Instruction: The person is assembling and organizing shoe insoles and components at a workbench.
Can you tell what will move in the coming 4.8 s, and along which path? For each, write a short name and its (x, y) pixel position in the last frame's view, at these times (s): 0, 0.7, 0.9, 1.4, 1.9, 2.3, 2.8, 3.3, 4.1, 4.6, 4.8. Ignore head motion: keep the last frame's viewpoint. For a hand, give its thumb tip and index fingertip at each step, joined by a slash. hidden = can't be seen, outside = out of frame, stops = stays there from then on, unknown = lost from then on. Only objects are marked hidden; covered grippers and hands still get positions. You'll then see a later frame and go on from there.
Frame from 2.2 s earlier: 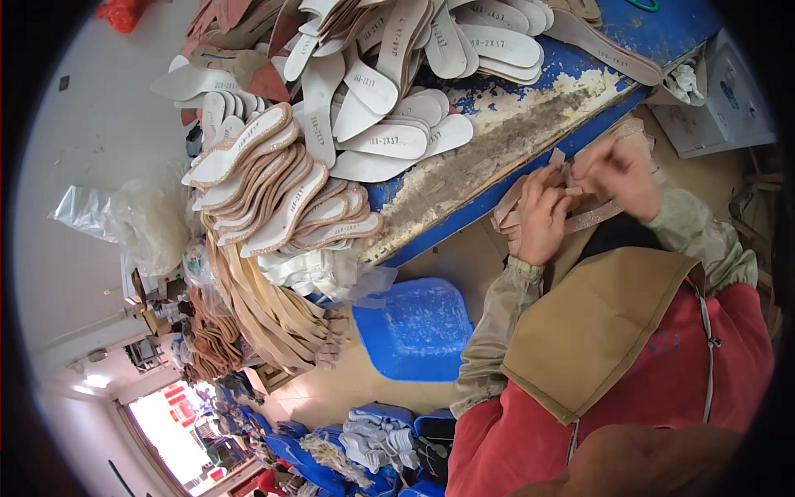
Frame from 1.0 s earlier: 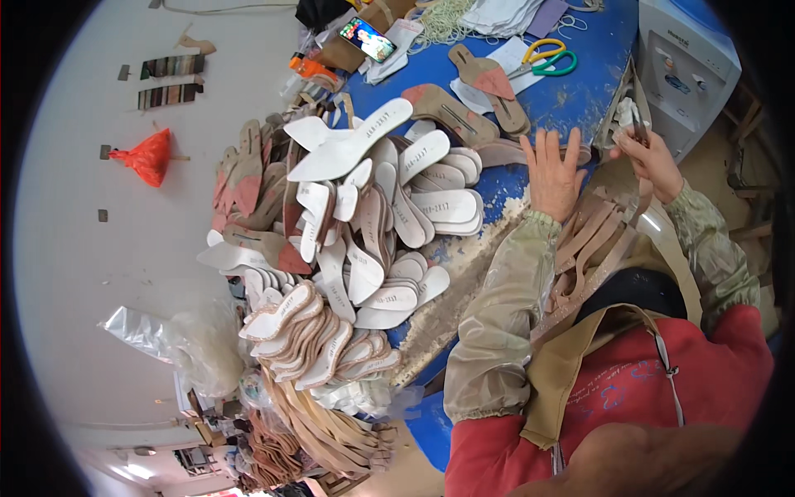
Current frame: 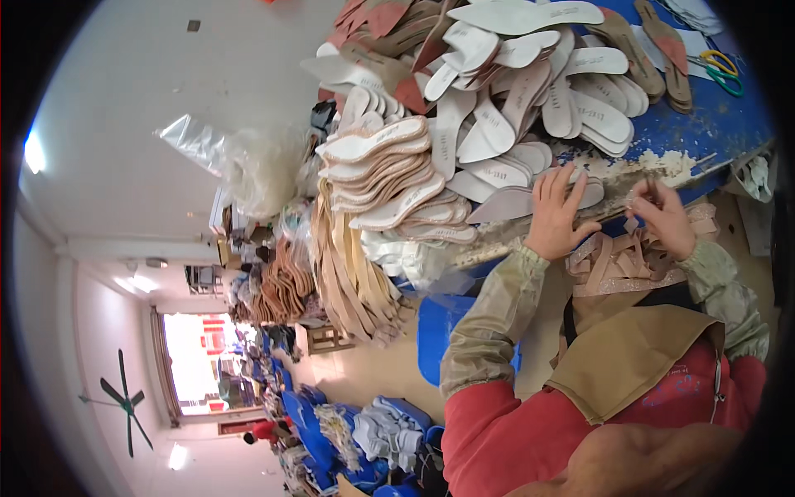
white pointed insole: (522, 203) (512, 186) (523, 162) (586, 164) (636, 184) (592, 191) (585, 191) (562, 206) (579, 197) (599, 202) (591, 200)
white pointed insole: (517, 207) (516, 185) (525, 169) (577, 165) (642, 163) (718, 111) (689, 91) stops
small metal thread snips: (653, 193) (606, 192) (594, 192) (633, 172) (694, 137) hidden (688, 140) (528, 194) (542, 175) (585, 176) (583, 178)
tan glittery edging strip: (632, 221) hidden hidden hidden hidden hidden (735, 177) (525, 209) (529, 202) (559, 198) (565, 193)
left hand: (585, 209)/(577, 167) (452, 217)/(426, 212) (459, 194)/(435, 189) (543, 141)/(534, 138) (659, 171)/(668, 168) (555, 229)/(551, 231) (523, 209)/(509, 206) (523, 220)/(488, 198) (522, 214)/(519, 204) (545, 202)/(543, 192) (555, 199)/(555, 187)
right hand: (638, 199)/(635, 195) (581, 198)/(576, 195) (583, 196)/(576, 189) (633, 140)/(621, 130) (666, 149)/(674, 144) unknown

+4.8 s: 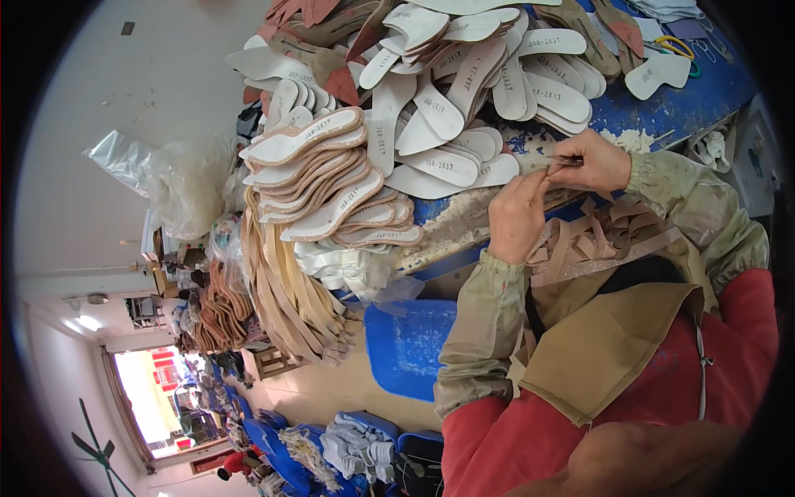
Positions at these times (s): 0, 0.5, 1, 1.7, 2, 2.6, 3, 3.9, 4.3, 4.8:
white pointed insole: (562, 186) (565, 180) (498, 182) (491, 152) (437, 183) (552, 260) (522, 285) (513, 294) (485, 284) (471, 281)
small metal thread snips: (565, 160) hidden hidden hidden hidden hidden hidden (577, 256) (589, 229) (576, 236)
tan glittery edging strip: (548, 178) (561, 196) hidden hidden hidden hidden hidden (558, 262) (549, 264) (576, 314)
left hand: (537, 185)/(538, 172) (547, 185)/(535, 188) (513, 195)/(497, 159) (528, 180)/(527, 170) (486, 184)/(500, 181) (558, 288)/(537, 284) (532, 281)/(534, 268) (539, 290)/(530, 282) (517, 277)/(508, 269) (506, 283)/(505, 256)
right hand: (565, 182)/(572, 180) (580, 180)/(580, 172) (526, 153)/(526, 151) (561, 172)/(565, 176) (575, 189)/(572, 194) unknown

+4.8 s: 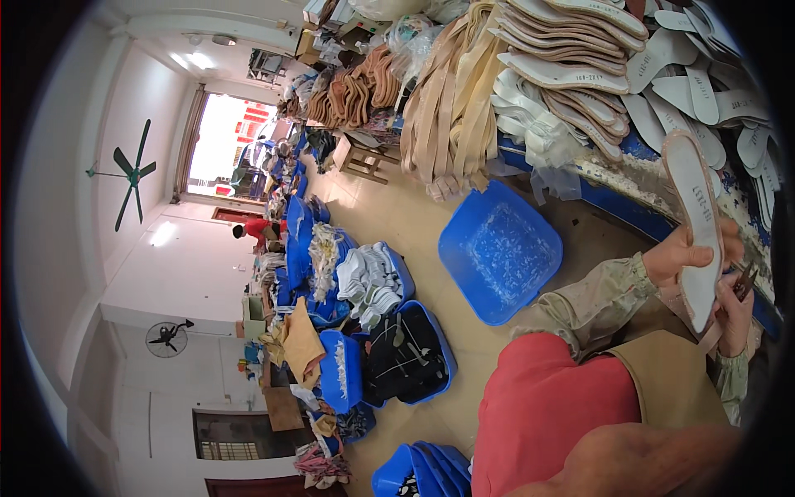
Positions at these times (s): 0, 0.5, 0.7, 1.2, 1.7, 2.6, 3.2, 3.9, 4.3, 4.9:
white pointed insole: (696, 226) (682, 217) (680, 207) (712, 235) (714, 240) (698, 254) (717, 273) (688, 287) (702, 284) (712, 293)
small metal thread snips: (744, 283) (729, 288) (775, 270) hidden hidden (716, 250) hidden hidden hidden (720, 285)
tan glittery edging strip: (712, 333) (703, 338) (708, 322) (717, 283) (730, 280) (723, 246) hidden hidden (726, 252) (726, 252)
left hand: (719, 253)/(726, 235) (693, 229)/(705, 217) (682, 194)/(687, 184) (713, 225)/(717, 211) (716, 229)/(722, 217) (708, 228)/(704, 238) (725, 271)/(722, 262) (706, 259)/(716, 219) (708, 246)/(718, 234) (710, 250)/(720, 245)
right hand: (724, 286)/(723, 291) (711, 283)/(709, 289) (763, 251)/(759, 237) (726, 308)/(725, 290) (740, 292)/(741, 277) (712, 263)/(716, 273) (748, 256)/(744, 258) (716, 249)/(709, 245) (715, 255)/(714, 262) (712, 287)/(718, 293)

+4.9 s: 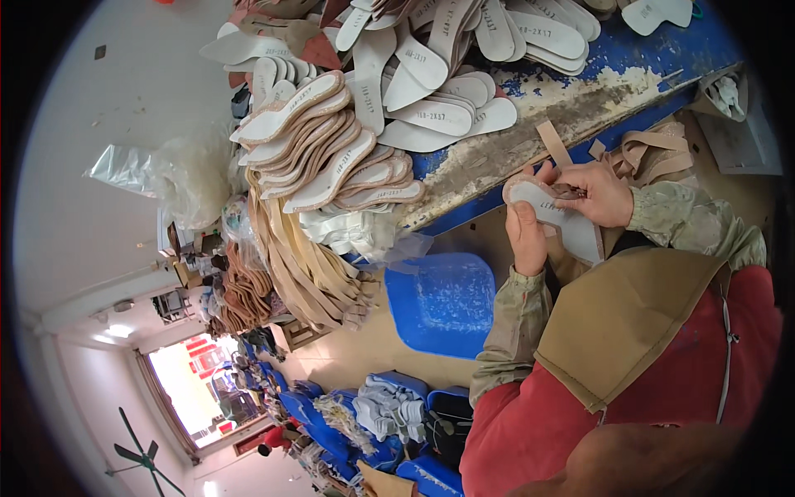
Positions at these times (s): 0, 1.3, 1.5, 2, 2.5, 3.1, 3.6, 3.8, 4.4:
white pointed insole: (559, 216) (567, 221) (563, 219) (532, 212) (272, 92) (296, 82) stops
small metal thread snips: (565, 190) (555, 161) (571, 185) (582, 197) (574, 187) (578, 151) (576, 180) (575, 191) hidden
tan glittery edging strip: (553, 143) (553, 143) (553, 143) (553, 143) (553, 143) (558, 156) (569, 192) hidden hidden
tan glittery edging strip: hidden hidden hidden hidden hidden hidden hidden (567, 199) (719, 112)
left hand: (514, 196)/(526, 167) (528, 196)/(560, 178) (518, 197)/(540, 179) (475, 187)/(498, 160) (321, 93)/(290, 71) (476, 184)/(467, 166) (542, 197)/(530, 184) (549, 204)/(536, 186) (562, 212)/(548, 183)
right hand: (558, 203)/(570, 199) (553, 180)/(539, 172) (565, 208)/(544, 182) (582, 217)/(587, 222) (565, 196)/(570, 208) (565, 165)/(568, 165) (617, 185)/(609, 175) (593, 182)/(585, 181) unknown

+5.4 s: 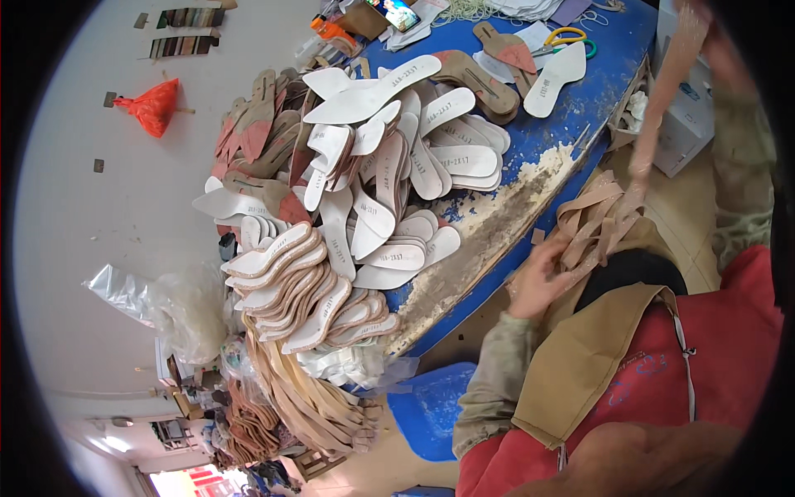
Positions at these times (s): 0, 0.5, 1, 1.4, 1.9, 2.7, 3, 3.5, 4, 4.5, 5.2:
white pointed insole: (555, 78) (555, 78) (555, 78) (555, 78) (555, 78) (588, 49) (554, 62) (437, 257) (440, 264) (410, 283) (415, 283)
small metal thread snips: hidden (555, 238) (549, 238) (545, 238) (545, 236) (639, 113) (615, 108) (548, 158) (464, 219) (388, 273) (383, 281)
tan glittery edging strip: (557, 210) (517, 247) (521, 241) (530, 242) (531, 233) (653, 160) hidden hidden hidden (395, 299) (404, 297)
left hand: (567, 266)/(570, 256) (526, 252)/(536, 228) (519, 255)/(521, 247) (525, 257)/(526, 253) (529, 251)/(526, 239) (571, 81)/(565, 62) (572, 121)/(563, 104) (413, 305)/(384, 290) (408, 297)/(394, 285) (408, 297)/(374, 289) (407, 298)/(374, 295)

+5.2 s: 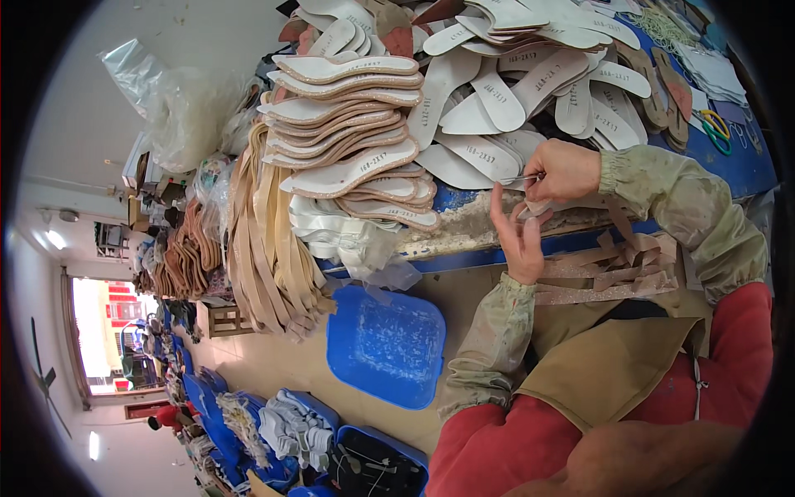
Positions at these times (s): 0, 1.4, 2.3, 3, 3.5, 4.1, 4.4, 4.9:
white pointed insole: (553, 205) (627, 211) (633, 208) (616, 167) (604, 182) (555, 178) (627, 222) (636, 276)
small metal thread snips: (527, 178) (638, 182) (648, 184) (672, 176) (663, 204) (668, 234) (701, 191) (724, 217)
tan glittery edging strip: (534, 211) (621, 198) (636, 196) (642, 211) (647, 223) (646, 239) (689, 202) (677, 221)
left hand: (534, 214)/(493, 186) (608, 201)/(613, 189) (630, 200)/(625, 188) (636, 194)/(621, 158) (642, 194)/(634, 169) (587, 169)/(601, 176) (667, 251)/(659, 228) (658, 251)/(651, 236)
right hand: (537, 196)/(541, 198) (629, 197)/(630, 199) (647, 203)/(648, 202) (671, 202)/(671, 202) (657, 214)/(659, 214) (652, 242)/(650, 243) (689, 206)/(682, 202) (707, 239)/(704, 239)

